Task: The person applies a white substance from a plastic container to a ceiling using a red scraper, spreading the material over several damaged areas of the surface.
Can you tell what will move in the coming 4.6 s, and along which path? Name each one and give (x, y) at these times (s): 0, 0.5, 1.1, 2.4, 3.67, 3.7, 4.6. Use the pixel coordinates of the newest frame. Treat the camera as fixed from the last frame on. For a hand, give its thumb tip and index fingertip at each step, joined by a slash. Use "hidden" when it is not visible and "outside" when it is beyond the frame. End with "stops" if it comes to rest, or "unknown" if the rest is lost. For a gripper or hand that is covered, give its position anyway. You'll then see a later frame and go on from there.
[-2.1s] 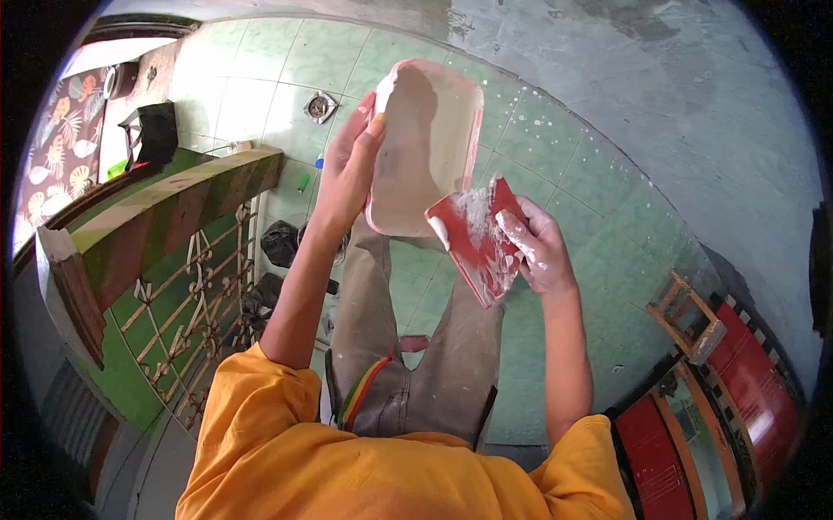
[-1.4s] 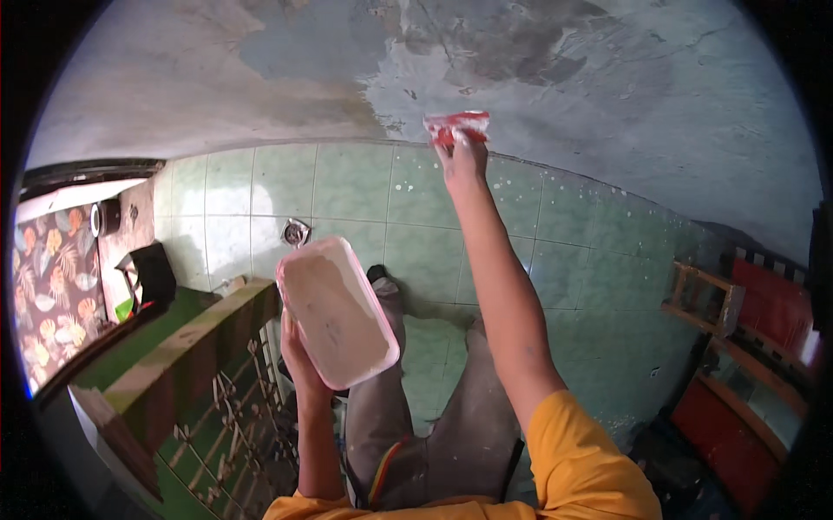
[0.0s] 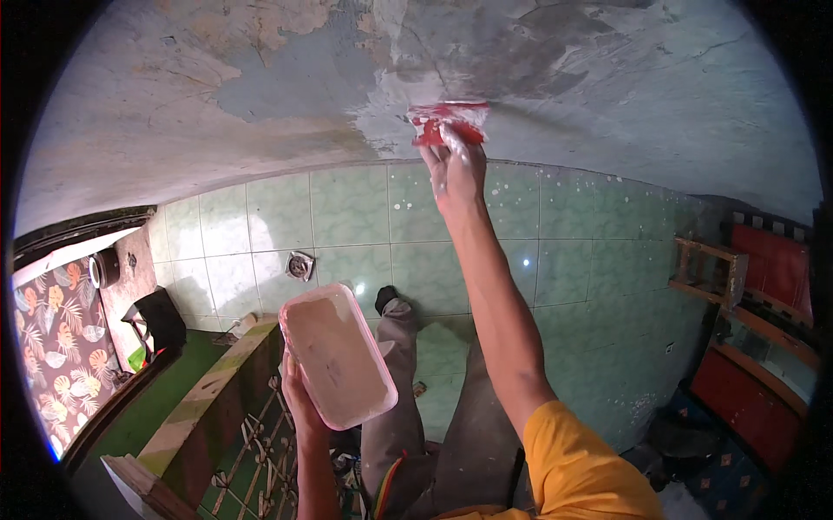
pink plastic container: (338, 356) (343, 356) (345, 361) (343, 359) outside outside outside
red scraper: (449, 123) (459, 116) (494, 107) (476, 125) outside outside hidden
left hand: (288, 351)/(301, 331) (290, 349)/(305, 331) (291, 357)/(307, 339) (284, 356)/(303, 330) outside/(245, 471) outside/(241, 464) outside
right hand: (443, 127)/(447, 116) (455, 110)/(455, 103) (488, 110)/(489, 100) (486, 141)/(482, 127) outside outside unknown

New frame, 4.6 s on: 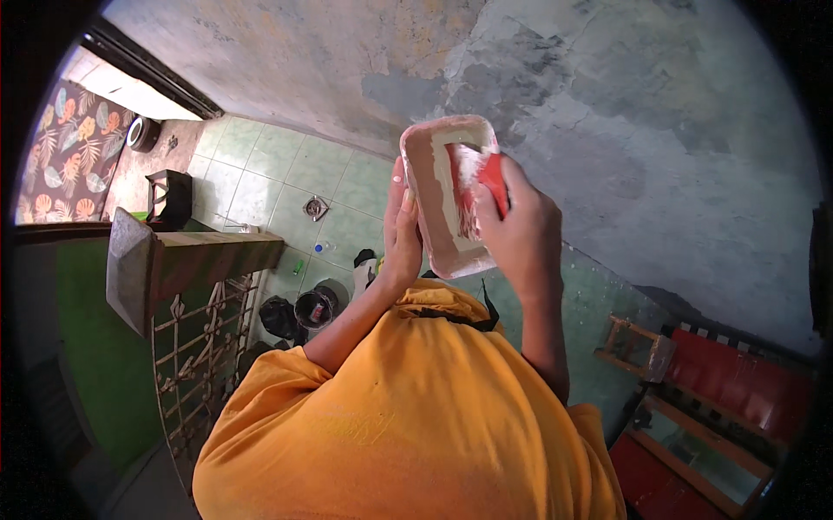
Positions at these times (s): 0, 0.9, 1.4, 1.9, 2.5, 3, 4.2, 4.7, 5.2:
pink plastic container: (452, 195) (344, 229) (328, 243) (325, 245) (325, 248) (327, 249) (335, 249) stops
red scraper: (476, 187) (434, 189) (435, 138) (438, 145) (443, 147) (451, 145) (466, 145) (462, 136) (457, 141)
left hand: (402, 185)/(416, 156) (305, 212)/(316, 207) (300, 231)/(304, 230) (298, 235)/(300, 232) (293, 236)/(303, 234) (291, 236)/(302, 232) (298, 235)/(308, 232) (300, 233)/(312, 231) (302, 228)/(310, 224)
right hand: (487, 186)/(495, 165) (439, 191)/(442, 189) (438, 134)/(439, 134) (438, 142)/(442, 141) (446, 146)/(449, 144) (449, 143)/(452, 141) (466, 144)/(469, 142) (464, 137)/(466, 134) (460, 139)/(462, 136)

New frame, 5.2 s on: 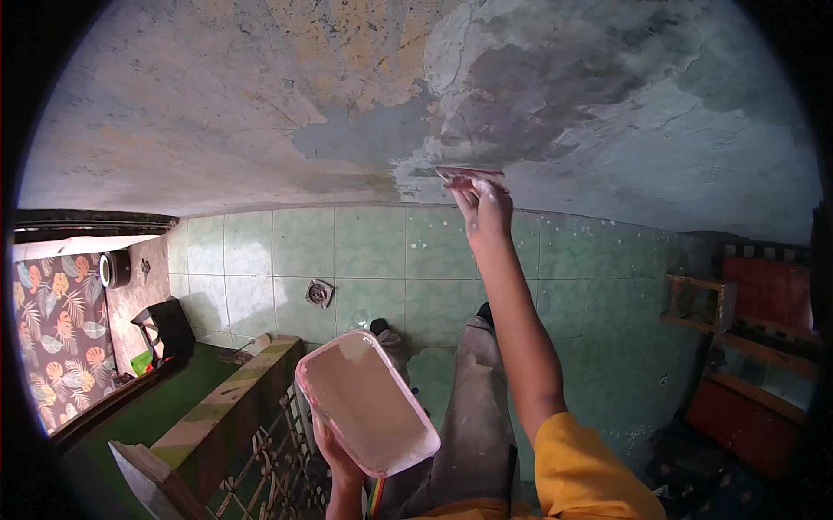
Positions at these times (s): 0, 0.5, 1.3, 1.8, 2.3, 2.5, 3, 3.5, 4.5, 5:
pink plastic container: (367, 404) (365, 406) (362, 407) (358, 407) (362, 406) (356, 408) (357, 409) (365, 404) (327, 400) (340, 404)
red scraper: (471, 179) (473, 183) (463, 164) (453, 174) (455, 179) (447, 168) (462, 179) (451, 186) (461, 152) (453, 182)
left hand: (315, 411)/(323, 390) (314, 412)/(324, 389) (310, 414)/(315, 393) (310, 413)/(320, 395) (309, 412)/(320, 391) (307, 413)/(316, 393) (310, 414)/(316, 394) (318, 409)/(327, 390) (279, 405)/(288, 387) (297, 407)/(308, 387)
right hand: (475, 176)/(475, 169) (476, 187)/(480, 177) (466, 166)/(469, 158) (453, 167)/(456, 161) (456, 176)/(458, 170) (444, 171)/(447, 163) (463, 176)/(466, 170) (451, 185)/(453, 178) (463, 146)/(466, 141) (451, 183)/(454, 175)

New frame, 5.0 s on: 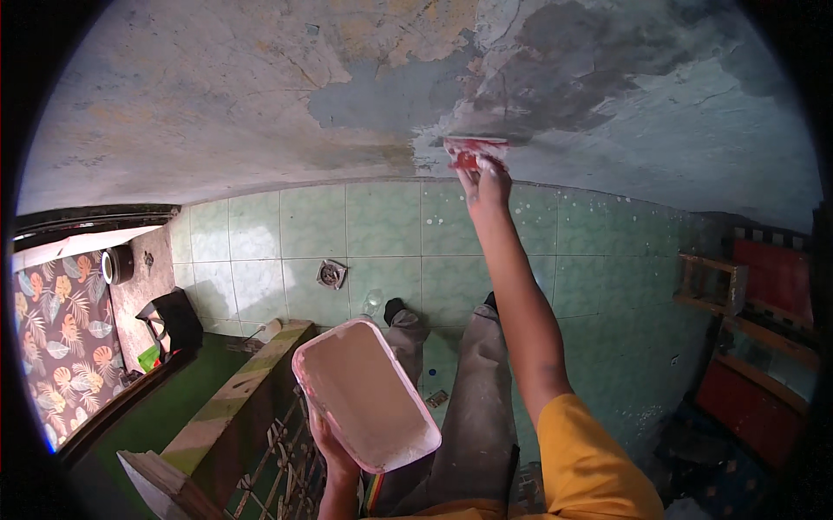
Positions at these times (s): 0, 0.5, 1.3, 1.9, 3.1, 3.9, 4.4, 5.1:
pink plastic container: (366, 395) (364, 401) (387, 400) (415, 399) (620, 438) (657, 440) (660, 507) (651, 434)
red scraper: (476, 152) (515, 115) (534, 165) (487, 158) (757, 367) (736, 483) (732, 468) (682, 511)
left hand: (319, 402)/(329, 378) (308, 410)/(317, 389) (330, 414)/(336, 386) (365, 413)/(369, 385) outside/(544, 433) (577, 511)/(576, 421) outside/(544, 482) (557, 506)/(586, 352)
right hand: (475, 153)/(478, 144) (521, 129)/(525, 117) (538, 168)/(540, 161) (492, 153)/(491, 148) (777, 364)/(776, 334) unknown

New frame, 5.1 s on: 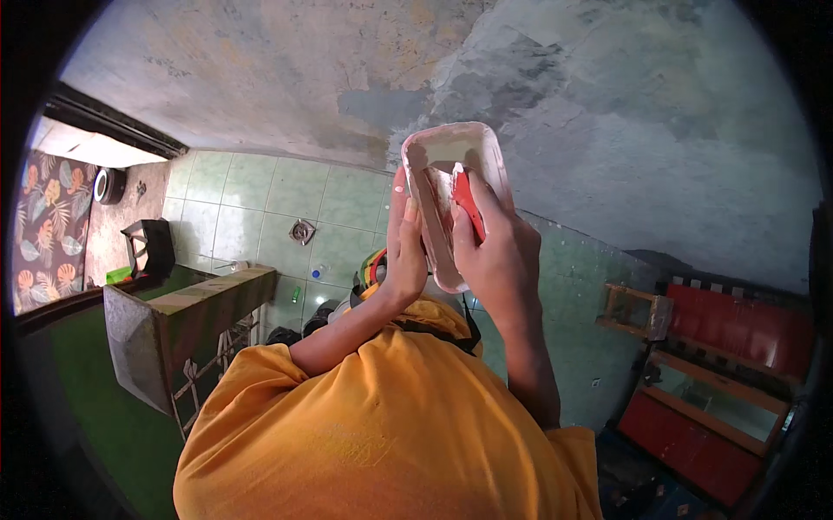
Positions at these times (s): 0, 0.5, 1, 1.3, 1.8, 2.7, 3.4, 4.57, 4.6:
pink plastic container: (454, 203) (455, 213) (461, 217) (445, 243) (420, 278) hidden (374, 288) (381, 285) (381, 285)
red scraper: (457, 200) (471, 214) (521, 215) (533, 223) (477, 188) (476, 167) (469, 165) (504, 163) (499, 161)
left hand: (409, 199)/(424, 165) (422, 198)/(419, 163) (411, 200)/(411, 171) (399, 216)/(407, 201) (384, 270)/(387, 260) unknown
right hand: (463, 208)/(469, 169) (472, 215)/(484, 181) (546, 212)/(544, 204) (550, 225)/(547, 221) (482, 189)/(482, 187) (476, 166)/(480, 164) (470, 165)/(472, 163) (511, 161)/(513, 155) (503, 163)/(504, 157)

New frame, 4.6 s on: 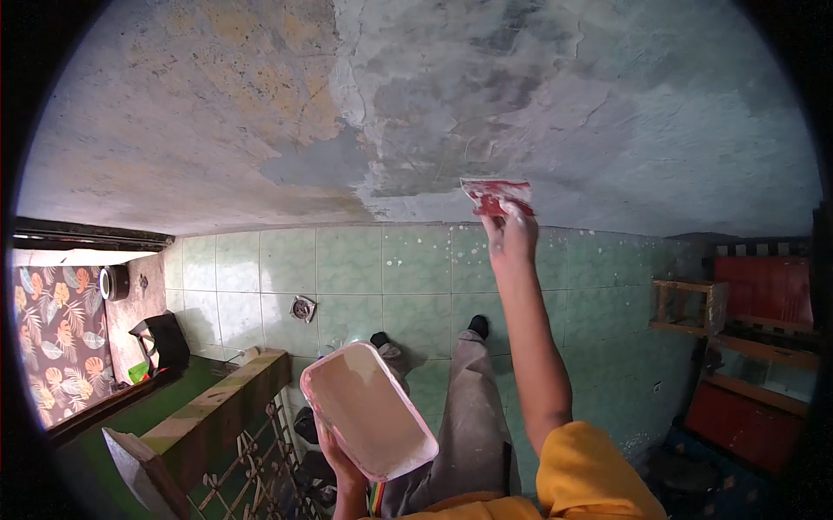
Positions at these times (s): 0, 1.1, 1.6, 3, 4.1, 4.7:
pink plastic container: (368, 412) (342, 411) (345, 411) (327, 410) (312, 410) (308, 405)
red scraper: (498, 196) (486, 157) (443, 193) (438, 209) (410, 179) (382, 200)
left hand: (320, 420)/(327, 395) (292, 418)/(302, 397) (299, 418)/(306, 398) (275, 413)/(287, 397) (267, 412)/(279, 397) (267, 410)/(279, 395)
right hand: (504, 199)/(506, 188) (492, 157)/(492, 144) (443, 192)/(445, 185) (436, 207)/(439, 202) (411, 178)/(415, 170) (383, 196)/(386, 190)

